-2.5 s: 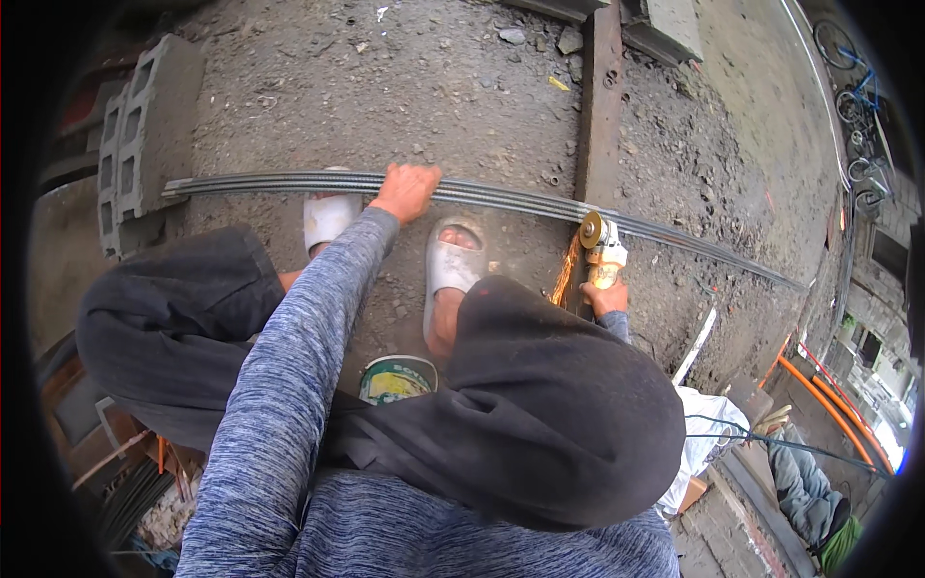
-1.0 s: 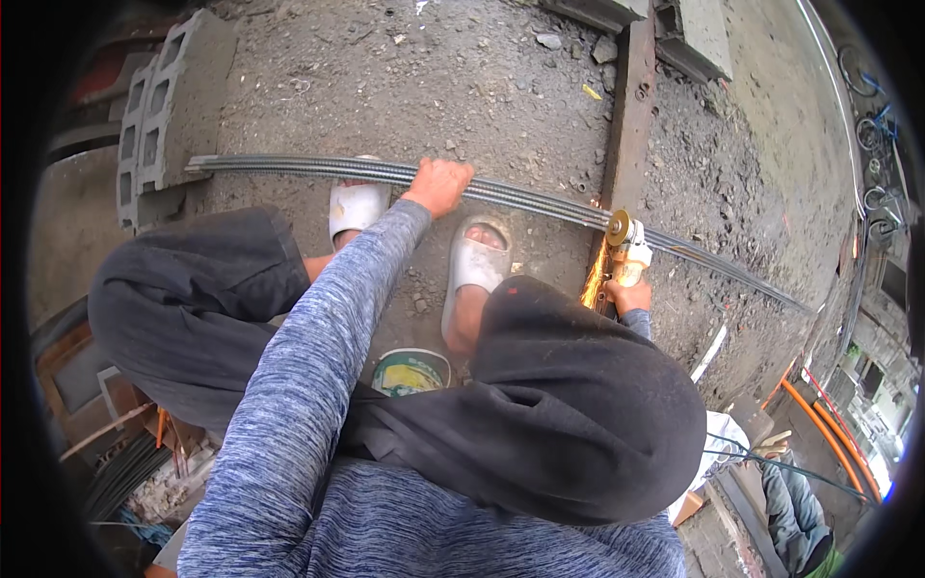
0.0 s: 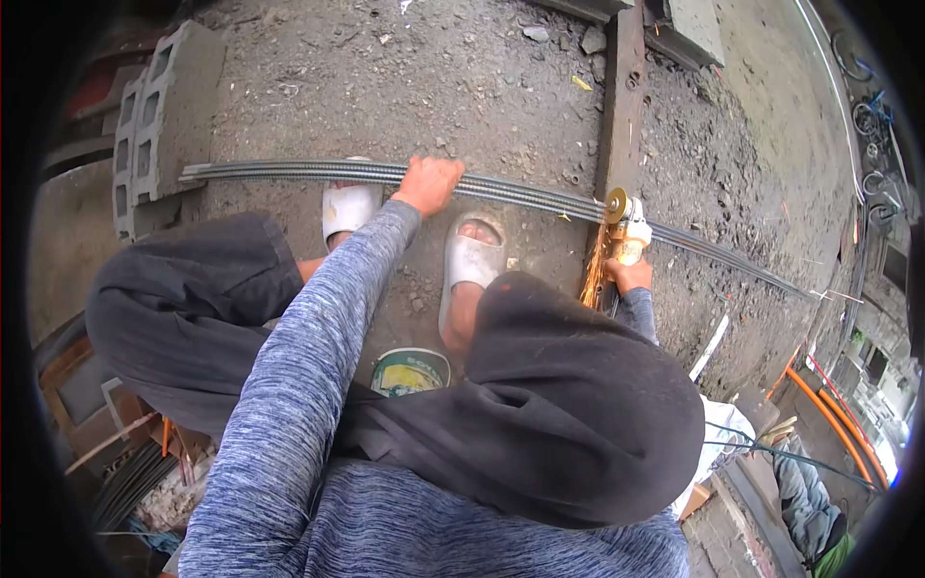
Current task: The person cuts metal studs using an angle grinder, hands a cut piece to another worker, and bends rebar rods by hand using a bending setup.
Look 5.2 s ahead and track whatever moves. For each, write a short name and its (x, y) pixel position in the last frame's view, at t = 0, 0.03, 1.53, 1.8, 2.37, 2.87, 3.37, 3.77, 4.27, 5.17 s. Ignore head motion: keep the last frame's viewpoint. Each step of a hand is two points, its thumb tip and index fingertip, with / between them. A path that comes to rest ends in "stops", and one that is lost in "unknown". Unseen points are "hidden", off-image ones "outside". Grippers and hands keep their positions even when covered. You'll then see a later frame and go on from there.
yellow angle grinder: (629, 236) (627, 234) (681, 295) (682, 306) (722, 368) (710, 440) (664, 390) (615, 351) (624, 326) (613, 311)
bundle of long rebar rods: (559, 202) (557, 203) (683, 333) (683, 333) (683, 333) (683, 333) (683, 333) (683, 333) (683, 333) (598, 201)
left hand: (443, 184)/(449, 175) (441, 184)/(448, 176) (597, 278)/(602, 252) (594, 278)/(594, 252) (455, 248)/(455, 237) (415, 191)/(417, 185) unknown
right hand: (609, 262)/(620, 261) (608, 262)/(618, 260) (678, 250)/(668, 246) (673, 254)/(662, 252) (673, 317)/(697, 332) (670, 372)/(703, 385) (629, 354)/(630, 350) (603, 327)/(589, 321) (619, 302)/(611, 302) (608, 300)/(597, 301)

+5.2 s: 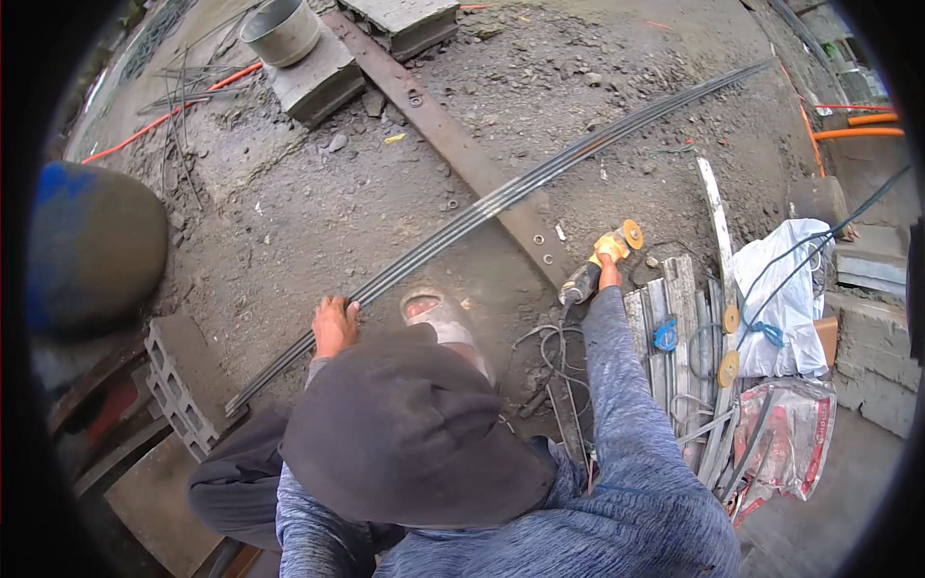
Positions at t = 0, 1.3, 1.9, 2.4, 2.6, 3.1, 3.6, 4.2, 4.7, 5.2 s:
yellow angle grinder: (603, 257) (583, 282) stops
bundle of long rebar rods: (520, 186) (538, 197) (522, 213) (516, 211) (507, 215) (538, 203) (556, 212) (572, 179) (579, 170) (575, 168)
short cut rebar piece: hidden (385, 258) (325, 270) (317, 275) (343, 300) (110, 130) hidden hidden hidden hidden
short cut rebar piece: hidden hidden hidden hidden hidden hidden hidden (391, 271) (392, 270) (372, 258)
left hand: (355, 308)/(343, 298) (318, 297)/(309, 322) (308, 275)/(287, 299) (307, 286)/(288, 297) (317, 322)/(309, 334) (124, 170)/(104, 159) (372, 304)/(368, 304) (353, 301)/(348, 311) (351, 305)/(341, 317) (332, 292)/(318, 313)
right hand: (597, 252)/(595, 259) (513, 174)/(527, 168) (497, 190)/(521, 177) (495, 188)/(518, 174) (492, 188)/(515, 177) (500, 188)/(524, 176) (514, 188)/(536, 173) (521, 194)/(524, 161) (514, 195)/(525, 168) (503, 190)/(526, 175)

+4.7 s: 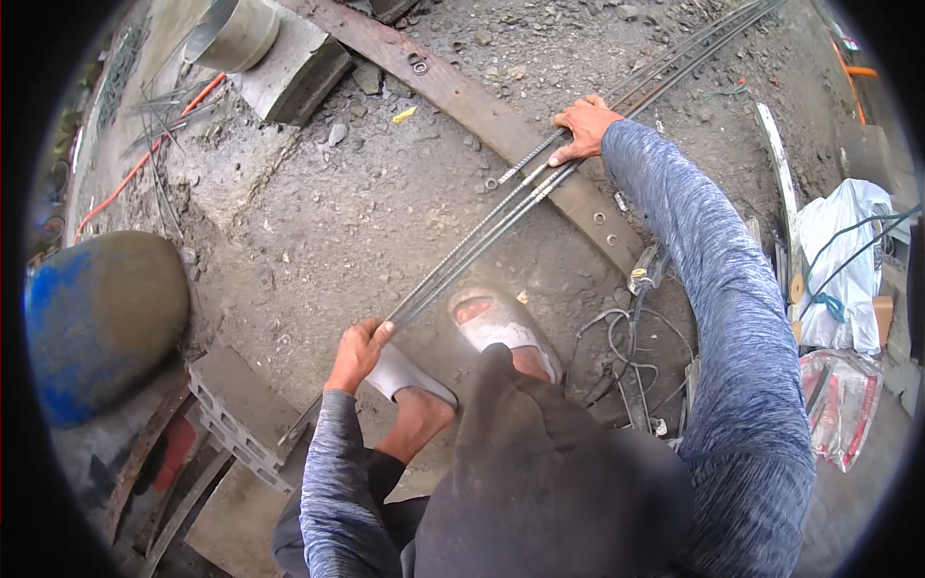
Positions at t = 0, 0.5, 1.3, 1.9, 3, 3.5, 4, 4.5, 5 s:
bundle of long rebar rods: (614, 116) (615, 111) (587, 119) (626, 110) (619, 103) (616, 99) (624, 100) (627, 99) (633, 102)
short cut rebar piece: (426, 282) (400, 302) (378, 318) (69, 180) hidden hidden hidden hidden hidden
short cut rebar piece: hidden hidden hidden hidden (423, 288) (412, 294) (386, 293) (378, 300) hidden
left hand: (388, 324)/(380, 334) (363, 338)/(354, 359) (356, 355)/(346, 367) (157, 232)/(145, 230) (385, 319)/(383, 340) (381, 320)/(377, 339) (375, 311)/(352, 340) (371, 316)/(353, 333) (265, 336)/(268, 346)
right hand: (553, 166)/(558, 128) (538, 161)/(560, 136) (534, 158)/(554, 133) (554, 157)/(569, 129) (551, 178)/(548, 134) (544, 175)/(555, 144) (549, 172)/(566, 144) stops

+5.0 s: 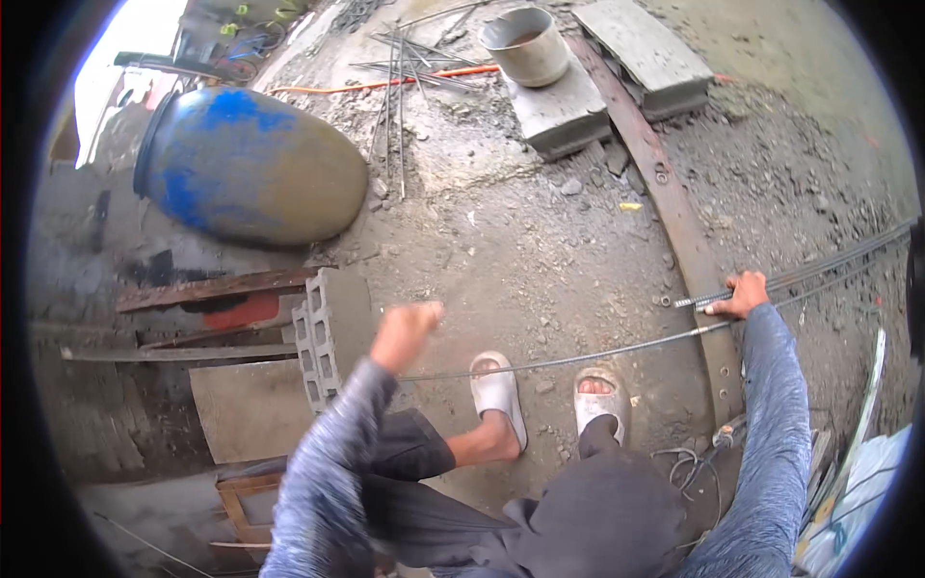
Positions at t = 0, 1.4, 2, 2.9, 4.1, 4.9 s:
bundle of long rebar rods: (788, 282) (799, 268) (794, 271) (791, 274) (802, 255) (722, 291)
short cut rebar piece: (542, 364) (557, 354) (548, 353) (532, 348) hidden hidden
left hand: (426, 300)/(418, 309) (515, 364)/(500, 369) (499, 364)/(479, 374) (512, 354)/(480, 358) (525, 347)/(525, 329) (652, 313)/(637, 306)
right hand: (707, 311)/(726, 286) (706, 324)/(720, 276) (700, 318)/(720, 279) (701, 314)/(722, 286) (760, 275)/(740, 278) (591, 327)/(577, 326)

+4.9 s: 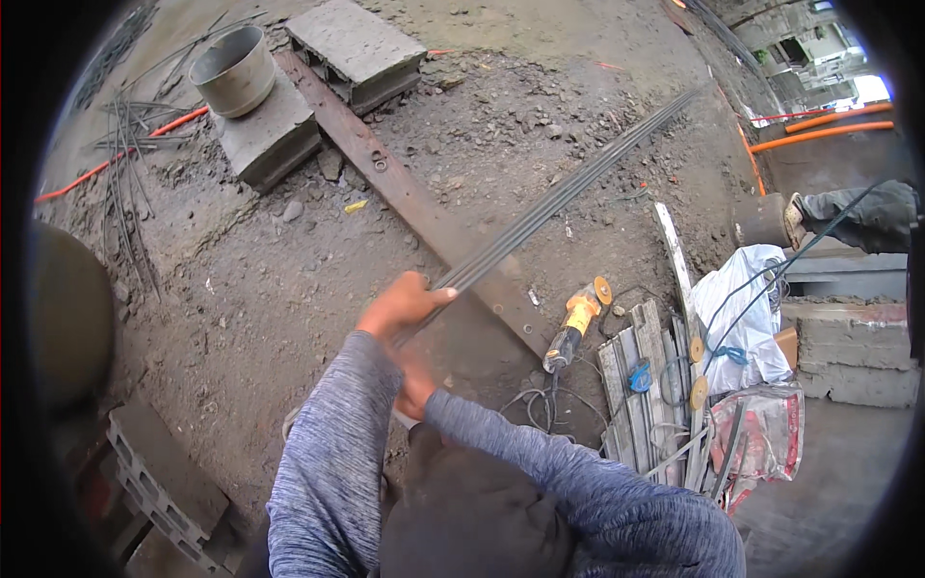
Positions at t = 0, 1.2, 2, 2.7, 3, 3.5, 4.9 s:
bundle of long rebar rods: (506, 243) (396, 358) (367, 382) (359, 387) (357, 388) (355, 389) (379, 369)
left hand: (444, 291)/(426, 292) (299, 443)/(294, 450) (289, 437)/(284, 437) (293, 447)/(285, 442) (285, 454)/(277, 452) (295, 447)/(284, 443) (283, 468)/(274, 462)
right hand: (390, 331)/(377, 337) (442, 311)/(445, 295) (439, 292)/(455, 283) (451, 318)/(449, 297) (432, 329)/(433, 307) (418, 339)/(415, 321) (419, 345)/(429, 350)

